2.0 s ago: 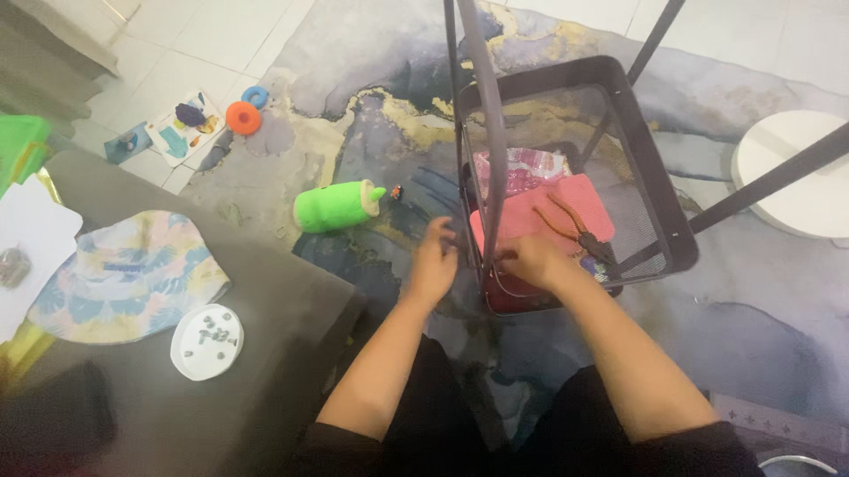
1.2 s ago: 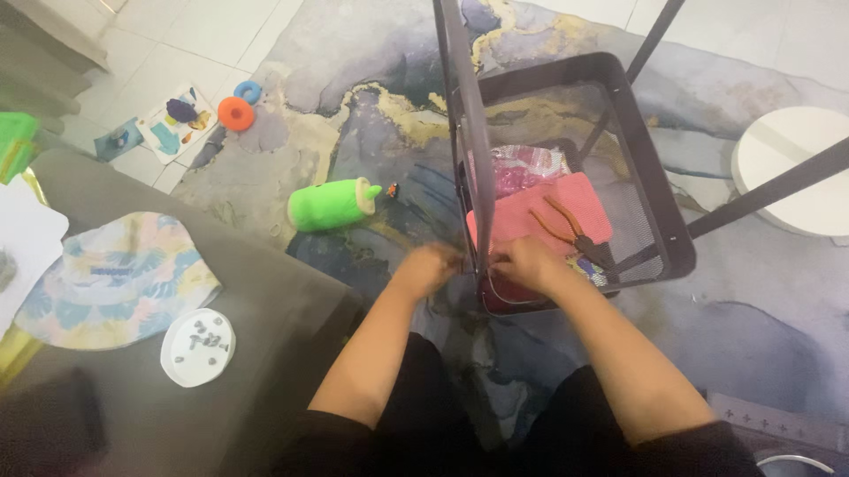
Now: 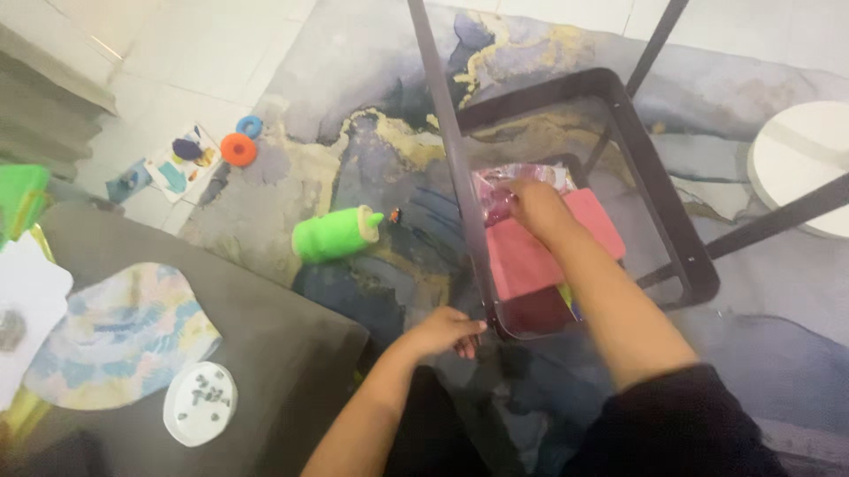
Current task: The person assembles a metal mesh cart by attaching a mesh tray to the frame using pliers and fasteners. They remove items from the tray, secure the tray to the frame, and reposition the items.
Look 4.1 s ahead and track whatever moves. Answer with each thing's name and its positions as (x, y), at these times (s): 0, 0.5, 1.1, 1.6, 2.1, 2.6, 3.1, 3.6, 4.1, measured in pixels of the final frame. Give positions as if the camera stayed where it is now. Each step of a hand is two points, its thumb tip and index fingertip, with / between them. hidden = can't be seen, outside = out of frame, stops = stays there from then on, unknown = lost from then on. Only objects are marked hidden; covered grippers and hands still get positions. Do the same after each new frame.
left hand: (482, 326)/(474, 343) (481, 327)/(474, 343) (481, 350)/(465, 338) (482, 350)/(472, 294) (475, 320)/(473, 307) (469, 273)/(458, 266) (465, 314)/(465, 307) (478, 350)/(463, 339) (477, 339)/(481, 322)
right hand: (509, 210)/(496, 195) (508, 194)/(502, 191) outside (514, 301)/(513, 294) (498, 301)/(500, 298) (498, 298)/(498, 292) (501, 294)/(498, 288) stops

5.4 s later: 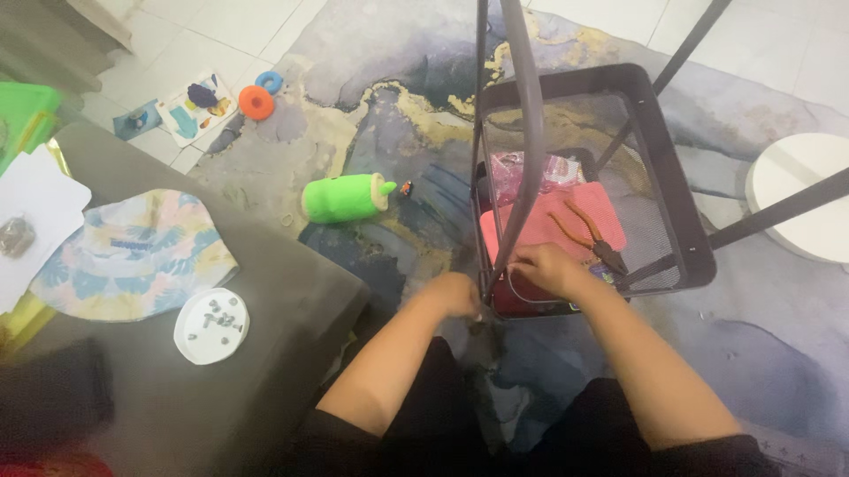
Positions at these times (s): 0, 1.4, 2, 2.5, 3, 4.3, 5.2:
small black hex key: hidden (468, 241) hidden hidden hidden hidden (485, 267)
left hand: (476, 319)/(474, 309) (483, 244)/(475, 234) (475, 313)/(481, 313) (495, 296)/(470, 301) (485, 242)/(476, 240) (490, 258)/(485, 263) (487, 274)/(489, 265)

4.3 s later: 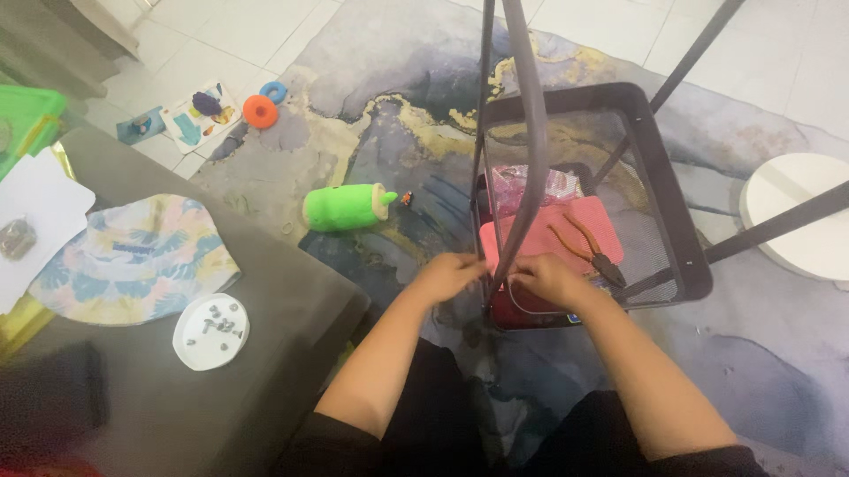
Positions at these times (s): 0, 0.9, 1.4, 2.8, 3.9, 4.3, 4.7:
left hand: (489, 267)/(483, 272) (485, 284)/(487, 275) (485, 281)/(486, 275) (487, 284)/(486, 287) (488, 281)/(486, 275) (484, 280)/(485, 273) (478, 269)/(480, 277)
right hand: (513, 280)/(511, 275) (511, 279)/(509, 273) (512, 280)/(510, 274) (513, 281)/(513, 276) (520, 278)/(524, 287) (500, 322)/(507, 314) (494, 318)/(505, 311)

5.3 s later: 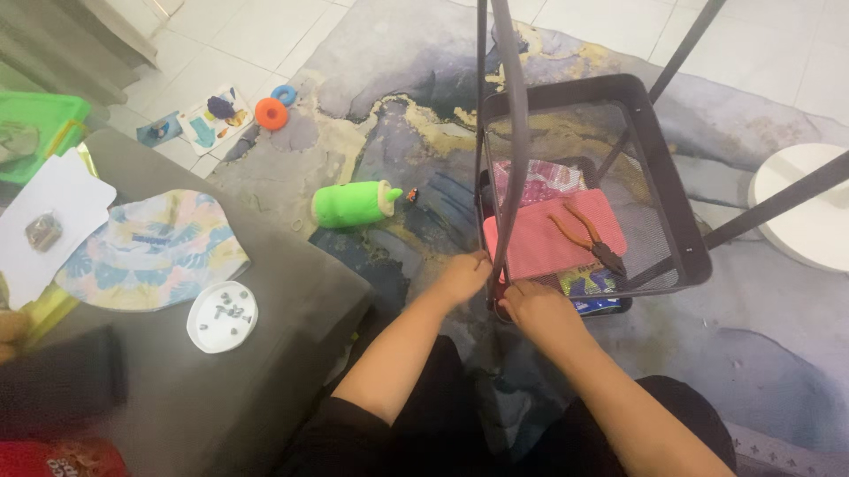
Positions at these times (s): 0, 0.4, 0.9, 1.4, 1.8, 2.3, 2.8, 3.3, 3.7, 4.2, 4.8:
dark metal cart with mesh trays: (592, 191) (588, 198) (594, 200) (594, 200) (594, 200) (594, 200) (583, 198) (543, 199) (546, 198) (521, 194) (498, 199)
small black hex key: hidden (463, 261) hidden hidden hidden hidden hidden (742, 249) (688, 289) (645, 316) (648, 318)
left hand: (487, 262)/(488, 262) (460, 255)/(462, 266) (275, 309)/(275, 310) (236, 316)/(229, 314) (214, 322)/(211, 310) (375, 325)/(370, 305) (530, 220)/(515, 198) (429, 177)/(431, 170) (498, 217)/(450, 199) (630, 296)/(630, 282) (627, 295)/(633, 287)
right hand: (502, 307)/(514, 300) (504, 311)/(512, 302) (423, 314)/(415, 298) (250, 307)/(249, 299) (239, 307)/(226, 294) (406, 336)/(400, 321) (807, 211)/(821, 191) (724, 270)/(714, 253) (710, 287)/(687, 292) (651, 300)/(640, 303) (650, 313)/(645, 304)

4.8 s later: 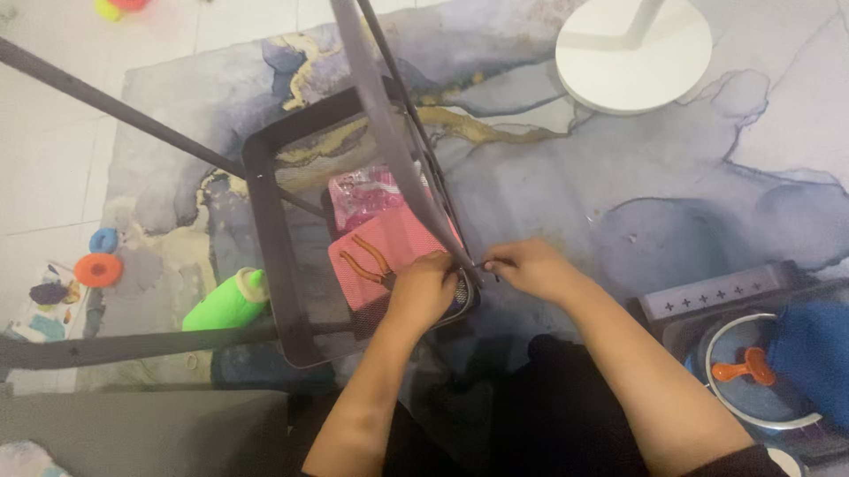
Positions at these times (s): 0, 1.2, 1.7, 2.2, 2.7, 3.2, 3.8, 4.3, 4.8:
dark metal cart with mesh trays: (358, 225) (347, 232) (345, 233) (339, 238) (361, 233) (382, 211) stops
orange-handled pliers: (373, 268) (373, 268) (373, 268) (373, 268) (379, 256) (384, 248) (427, 240) (429, 225) (429, 227)
left hand: (453, 273)/(457, 261) (451, 275)/(452, 269) (453, 273)/(459, 263) (453, 272)/(453, 269) (418, 270)/(414, 260) (400, 243)/(388, 241) (435, 236)/(438, 202) (447, 245)/(452, 240) (446, 244)/(448, 240)

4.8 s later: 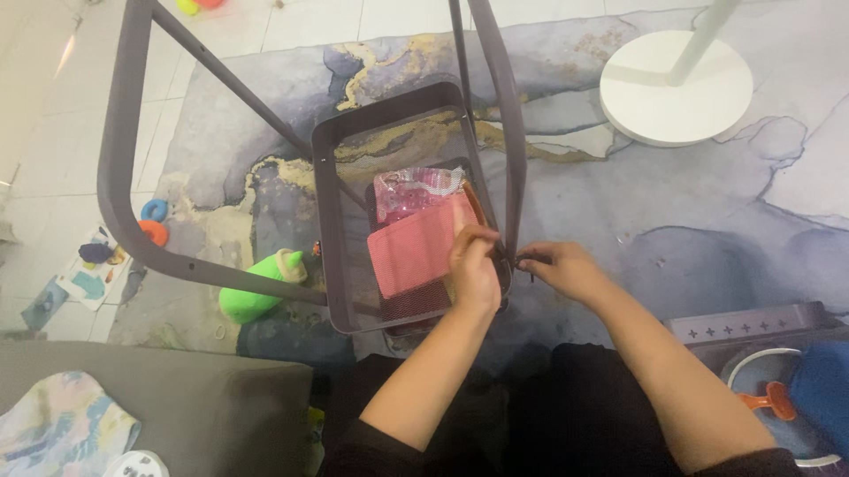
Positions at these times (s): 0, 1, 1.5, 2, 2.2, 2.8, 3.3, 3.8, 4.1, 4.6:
orange-handled pliers: (479, 220) (492, 229) (490, 228) (499, 228) (498, 227) (499, 228) (500, 223) stops
small black hex key: (529, 272) (529, 268) (521, 263) (519, 260) (525, 261) (528, 261) (531, 262) (526, 261) (521, 250) (522, 252)
left hand: (488, 241)/(490, 237) (505, 247)/(492, 201) (502, 244)/(488, 200) (511, 241)/(505, 215) (506, 238)/(503, 214) (506, 239)/(505, 215) stops
right hand: (524, 267)/(519, 257) (521, 259)/(518, 254) (521, 254)/(517, 264) (524, 259)/(521, 267) (529, 271)/(525, 277) (533, 270)/(535, 291) (534, 285)/(538, 292) (528, 267)/(534, 264) (522, 243)/(521, 242) (528, 242)/(527, 252)

